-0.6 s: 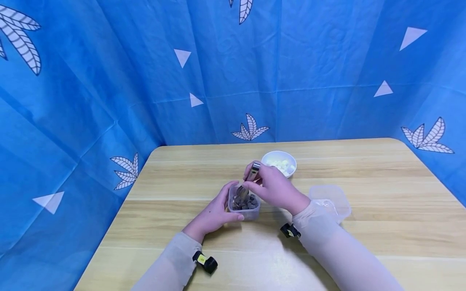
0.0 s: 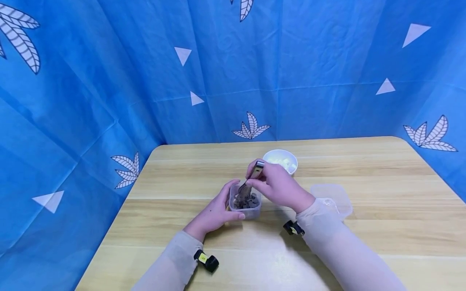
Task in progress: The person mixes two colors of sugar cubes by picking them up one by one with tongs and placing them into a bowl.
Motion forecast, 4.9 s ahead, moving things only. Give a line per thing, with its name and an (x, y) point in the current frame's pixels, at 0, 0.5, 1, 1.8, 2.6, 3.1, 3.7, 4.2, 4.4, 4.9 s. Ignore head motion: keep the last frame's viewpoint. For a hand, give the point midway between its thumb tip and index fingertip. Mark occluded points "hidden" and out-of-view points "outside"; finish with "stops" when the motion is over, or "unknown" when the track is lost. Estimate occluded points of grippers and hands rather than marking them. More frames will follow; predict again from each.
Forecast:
metal tongs: (250, 182) (280, 154) (294, 148) (288, 151) (248, 185) (255, 177) (294, 148) (289, 152) (289, 151) (263, 168)
brown sugar cube: hidden (259, 170) (274, 168) stops
right hand: (245, 180) (276, 151) (291, 143) (283, 147) (244, 184) (249, 177) (290, 144) (285, 148) (285, 147) (256, 168)

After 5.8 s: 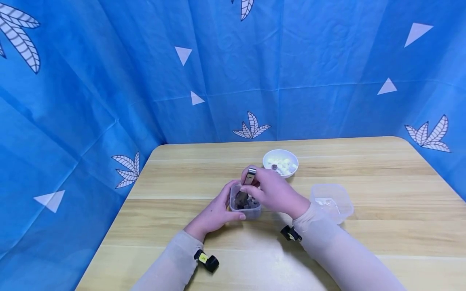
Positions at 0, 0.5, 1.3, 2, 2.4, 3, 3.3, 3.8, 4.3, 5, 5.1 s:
metal tongs: (246, 186) (261, 171) (291, 150) (267, 167) (251, 184) (248, 188) (251, 184) (252, 183) (253, 184) (291, 149) (292, 148)
right hand: (240, 187) (254, 170) (287, 147) (262, 166) (245, 183) (241, 188) (245, 185) (246, 182) (247, 183) (286, 145) (287, 145)

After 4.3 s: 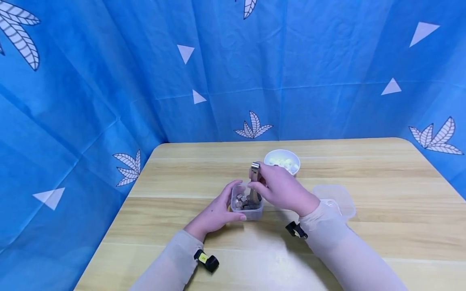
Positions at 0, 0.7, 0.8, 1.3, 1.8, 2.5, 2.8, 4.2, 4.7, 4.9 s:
metal tongs: (254, 184) (293, 149) (294, 148) (277, 158) (256, 180) (253, 184) (260, 174) (273, 163) (253, 183) (252, 185)
right hand: (248, 182) (288, 145) (289, 145) (273, 155) (250, 179) (248, 183) (254, 175) (267, 162) (248, 181) (245, 184)

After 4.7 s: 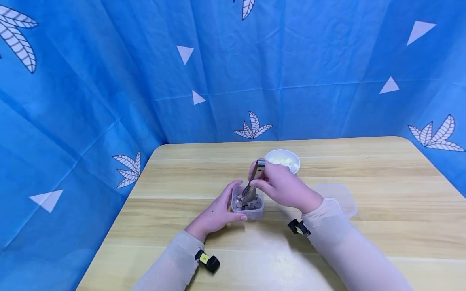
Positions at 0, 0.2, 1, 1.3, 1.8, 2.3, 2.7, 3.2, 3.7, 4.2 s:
metal tongs: (253, 182) (252, 184) (253, 181) (273, 161) (293, 151) (292, 150) (265, 168) (255, 182) (252, 186) (260, 173)
brown sugar cube: hidden hidden hidden (258, 182) (282, 168) hidden hidden hidden hidden hidden
right hand: (247, 180) (245, 184) (247, 180) (267, 161) (289, 147) (287, 147) (259, 167) (248, 181) (247, 184) (254, 174)

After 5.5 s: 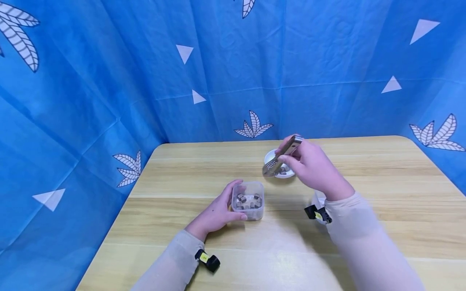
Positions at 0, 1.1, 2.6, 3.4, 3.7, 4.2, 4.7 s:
metal tongs: (282, 156) (251, 184) (301, 147) (285, 156) (258, 177) (251, 187) (251, 187)
right hand: (277, 155) (246, 183) (296, 145) (278, 155) (252, 177) (244, 188) (244, 187)

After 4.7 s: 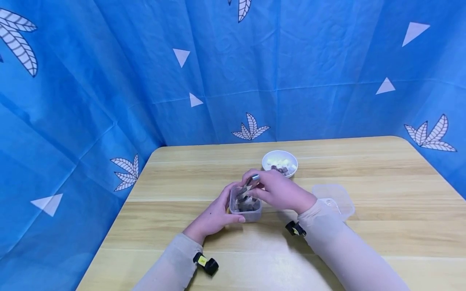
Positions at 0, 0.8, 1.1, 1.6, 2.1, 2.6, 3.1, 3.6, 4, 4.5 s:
metal tongs: (248, 188) (269, 165) (291, 149) (288, 153) (262, 172) (246, 187) (251, 181) (280, 156) (286, 153) (271, 162)
brown sugar cube: hidden hidden hidden hidden hidden hidden hidden (262, 175) (273, 171) hidden
right hand: (242, 189) (263, 166) (286, 149) (283, 151) (254, 173) (239, 189) (246, 182) (274, 154) (280, 149) (266, 160)

